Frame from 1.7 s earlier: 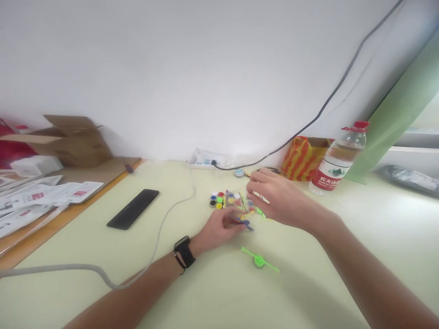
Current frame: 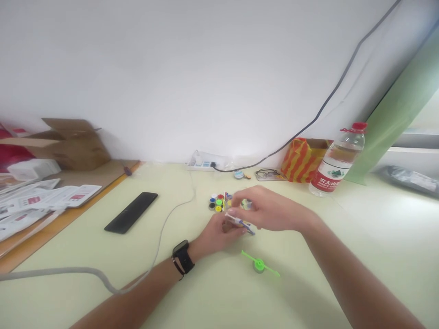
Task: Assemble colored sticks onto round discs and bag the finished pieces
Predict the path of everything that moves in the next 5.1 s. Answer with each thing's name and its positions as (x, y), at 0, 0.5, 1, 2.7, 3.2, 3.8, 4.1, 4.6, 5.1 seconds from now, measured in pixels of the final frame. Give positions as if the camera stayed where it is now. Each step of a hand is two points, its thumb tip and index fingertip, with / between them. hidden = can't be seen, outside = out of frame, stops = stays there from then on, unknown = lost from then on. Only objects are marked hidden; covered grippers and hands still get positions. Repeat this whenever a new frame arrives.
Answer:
clear plastic zip bag of colored pieces: (239, 225) (238, 224) (239, 224) (237, 225) (239, 229) (238, 233) (241, 233) (246, 230) (240, 235)
green disc with green stick: (259, 265) (259, 265) (257, 257) hidden (239, 221) (238, 224) (241, 225) (246, 222) (240, 230)
left hand: (247, 229)/(245, 230) (247, 230)/(246, 224) (247, 229)/(245, 219) (248, 230)/(250, 216) (237, 210)/(234, 214) (232, 206)/(226, 209) (235, 212)/(231, 208) (230, 208)/(228, 205) (231, 208)/(232, 207)
right hand: (233, 214)/(238, 223) (247, 213)/(254, 223) (265, 263)/(264, 272) unknown

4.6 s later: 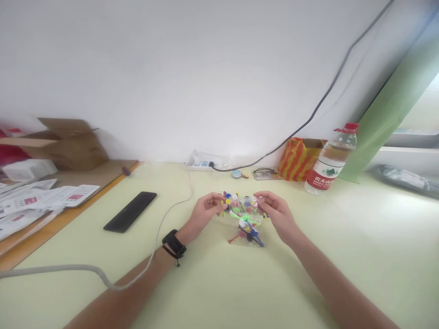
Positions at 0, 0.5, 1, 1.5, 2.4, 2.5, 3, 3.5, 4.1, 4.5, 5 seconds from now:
clear plastic zip bag of colored pieces: (244, 227) (238, 232) (237, 232) (238, 234) (240, 236) (240, 237) (240, 231) (238, 229) (238, 226) stops
green disc with green stick: (244, 218) (238, 226) (239, 225) (238, 228) (239, 230) (240, 232) (240, 225) (237, 223) (238, 220) (238, 218) (239, 216)
left hand: (229, 206)/(227, 203) (230, 206)/(231, 205) (222, 197)/(230, 201) (235, 212)/(234, 206) (236, 211)/(236, 210) (236, 212)/(236, 212) (232, 209)/(234, 208) (232, 209)/(233, 204) (230, 209)/(231, 207) (229, 207)/(227, 208) (229, 209)/(230, 205)
right hand: (257, 199)/(254, 199) (251, 207)/(246, 208) (257, 207)/(248, 210) (247, 206)/(247, 216) (246, 212)/(246, 213) (245, 214)/(244, 212) (250, 211)/(245, 209) (247, 211)/(244, 207) stops

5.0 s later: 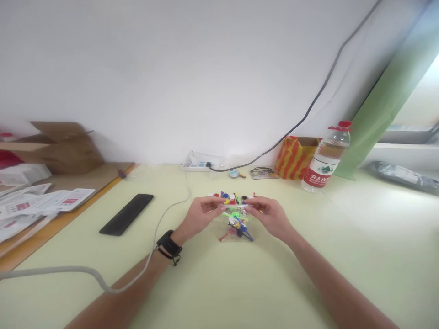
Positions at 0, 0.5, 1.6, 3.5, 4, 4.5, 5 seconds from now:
clear plastic zip bag of colored pieces: (236, 224) (235, 225) (237, 240) (294, 198) stops
green disc with green stick: (236, 216) (235, 217) (239, 230) hidden hidden hidden hidden
left hand: (226, 209)/(227, 205) (224, 209)/(226, 211) (236, 219)/(237, 222) (248, 243)/(233, 248) (248, 244)/(234, 248) (248, 244)/(233, 249) (244, 244)/(243, 245)
right hand: (245, 208)/(244, 206) (247, 209)/(244, 211) (241, 220)/(245, 226) unknown

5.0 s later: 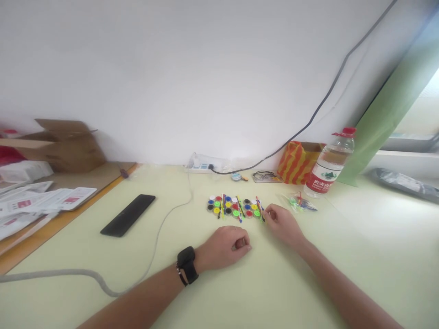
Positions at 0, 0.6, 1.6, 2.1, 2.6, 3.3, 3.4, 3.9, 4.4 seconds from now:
red stick: (259, 206) (259, 205) (258, 204) (260, 205) (261, 206) (263, 209) (266, 211) (269, 214) (266, 219)
right hand: (266, 214)/(267, 219) (265, 215)/(264, 219) (264, 215)/(265, 218) (264, 215)/(264, 218) (264, 213)/(261, 214) (266, 208)/(264, 209) (269, 206)/(268, 208) (264, 214)/(260, 207) (261, 219)/(255, 218)

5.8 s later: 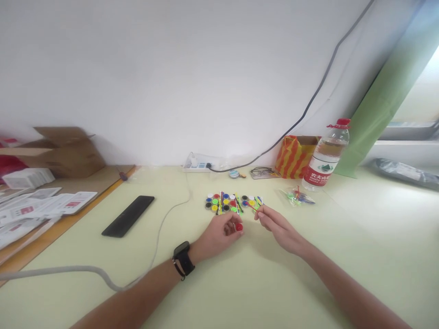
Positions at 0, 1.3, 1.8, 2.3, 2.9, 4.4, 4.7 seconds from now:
red stick: (261, 213) (244, 226) (243, 223) (243, 224) (242, 227) (238, 218) (235, 214)
red round disc: (239, 227) (239, 225) (237, 223) (238, 224) (236, 227) (238, 219) (235, 215)
left hand: (245, 233)/(244, 226) (246, 231)/(248, 229) (244, 228)/(246, 224) (245, 230)/(246, 224) (245, 233)/(243, 230) (239, 217)/(238, 213) (234, 210)/(235, 210)
right hand: (260, 214)/(257, 224) (247, 228)/(249, 232) (252, 228)/(245, 229) (254, 228)/(245, 230) (251, 229)/(247, 232) (248, 236)/(258, 244) (252, 234)/(259, 241)

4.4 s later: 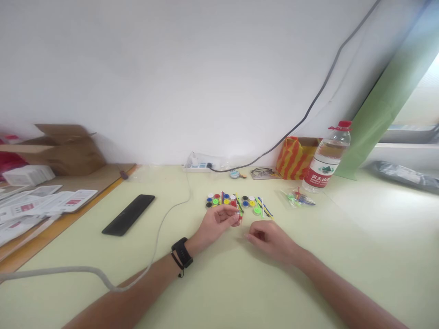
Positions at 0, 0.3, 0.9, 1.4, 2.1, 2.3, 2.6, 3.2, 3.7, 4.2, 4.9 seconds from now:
red stick: (239, 218) (235, 214) (237, 216) (241, 222) (243, 234) (244, 234) (260, 208) (278, 199) (281, 197) (281, 197) hidden
red round disc: (238, 219) (235, 215) (236, 216) (236, 217) (243, 233) (242, 233) (258, 208) hidden hidden hidden hidden
left hand: (239, 218)/(239, 213) (234, 210)/(236, 211) (235, 210)/(233, 220) (235, 212)/(231, 222) (245, 227)/(244, 233) (246, 228)/(246, 232) (242, 221)/(244, 228) (245, 230)/(245, 233) (246, 231)/(246, 235) (245, 232)/(245, 235) (246, 225)/(246, 229)
right hand: (248, 236)/(258, 245) (252, 235)/(259, 241) (252, 235)/(261, 242) (253, 235)/(261, 242) (249, 237)/(251, 240) (248, 237)/(252, 244) (262, 213)/(262, 218) (281, 205)/(287, 210) (270, 211)/(262, 208) (268, 209)/(264, 210) (268, 202)/(267, 204)

